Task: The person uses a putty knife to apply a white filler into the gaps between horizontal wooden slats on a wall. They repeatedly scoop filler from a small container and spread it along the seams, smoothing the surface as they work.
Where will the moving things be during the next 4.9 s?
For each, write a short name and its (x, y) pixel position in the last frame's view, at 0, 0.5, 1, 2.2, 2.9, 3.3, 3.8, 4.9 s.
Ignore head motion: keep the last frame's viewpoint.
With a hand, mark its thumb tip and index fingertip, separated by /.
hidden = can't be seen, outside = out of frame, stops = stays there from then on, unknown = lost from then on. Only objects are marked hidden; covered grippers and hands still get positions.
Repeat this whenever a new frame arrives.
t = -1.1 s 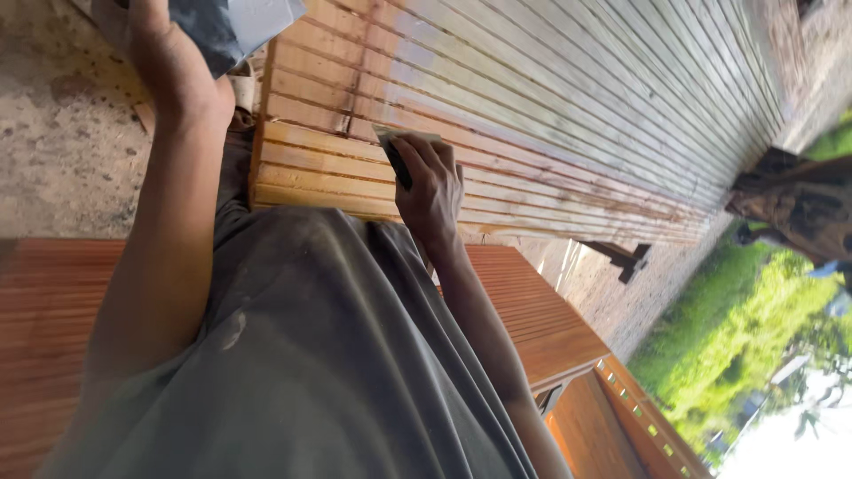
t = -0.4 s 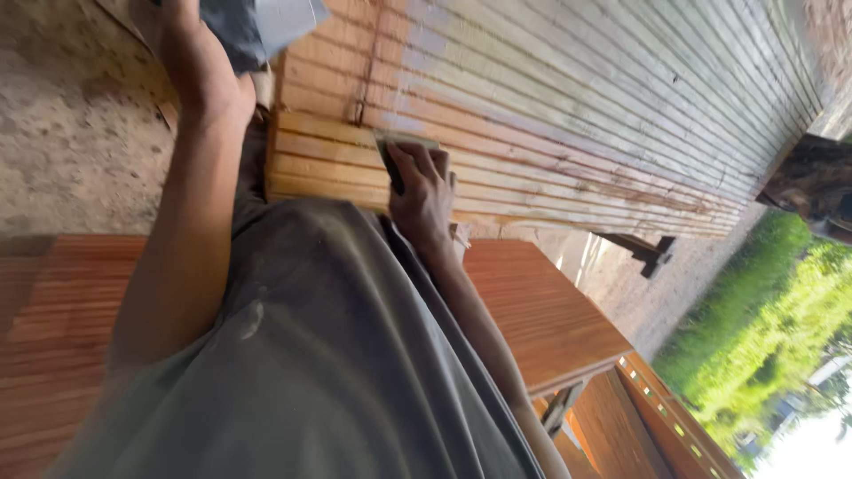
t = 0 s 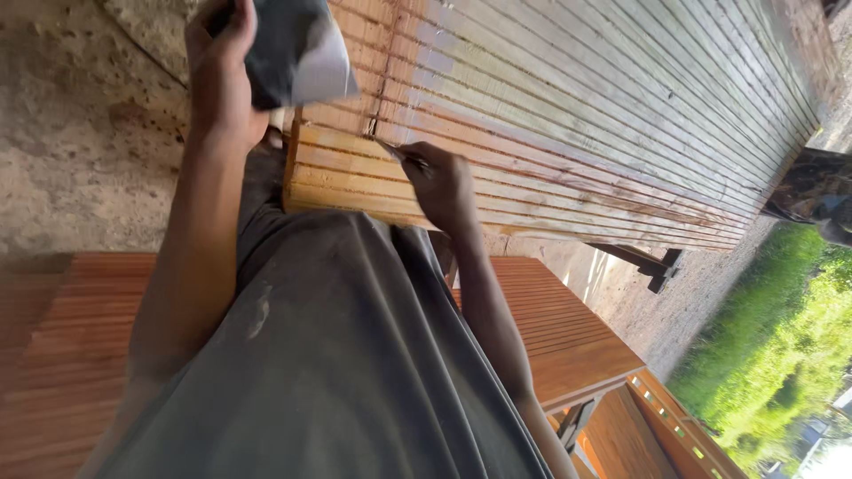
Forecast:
large black scraper with filler: (290, 48) (366, 186) (383, 169) (189, 245) outside outside outside outside
small black putty knife: (397, 152) (461, 178) (430, 189) (316, 293) (148, 136) (303, 186) (302, 187) (302, 142)
left hand: (250, 3)/(255, 22) (383, 145)/(394, 148) (414, 119)/(400, 143) (121, 217)/(171, 193) outside outside outside outside
right hand: (407, 162)/(405, 146) (450, 151)/(489, 133) (434, 152)/(460, 170) (308, 301)/(297, 288) (174, 162)/(180, 119) (323, 199)/(336, 178) (320, 197)/(318, 191) (276, 110)/(307, 153)

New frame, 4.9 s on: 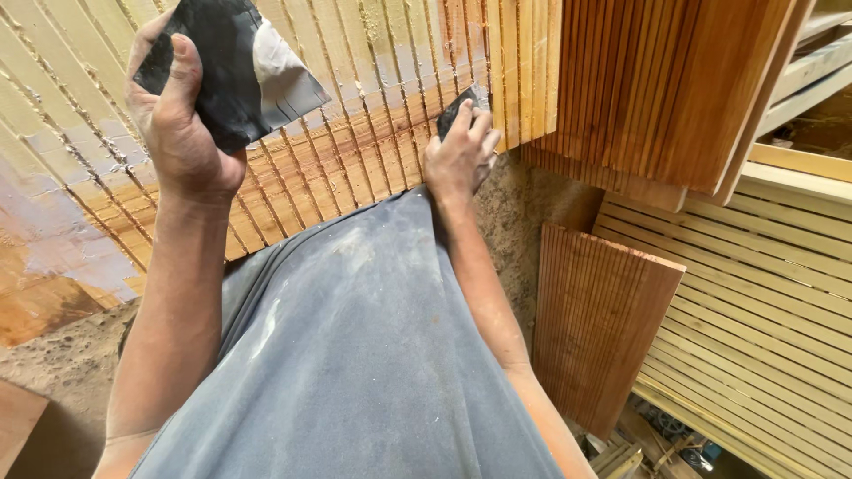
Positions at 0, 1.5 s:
small black putty knife: (462, 112) (486, 42)
right hand: (447, 140)/(469, 103) (522, 67)/(495, 84)

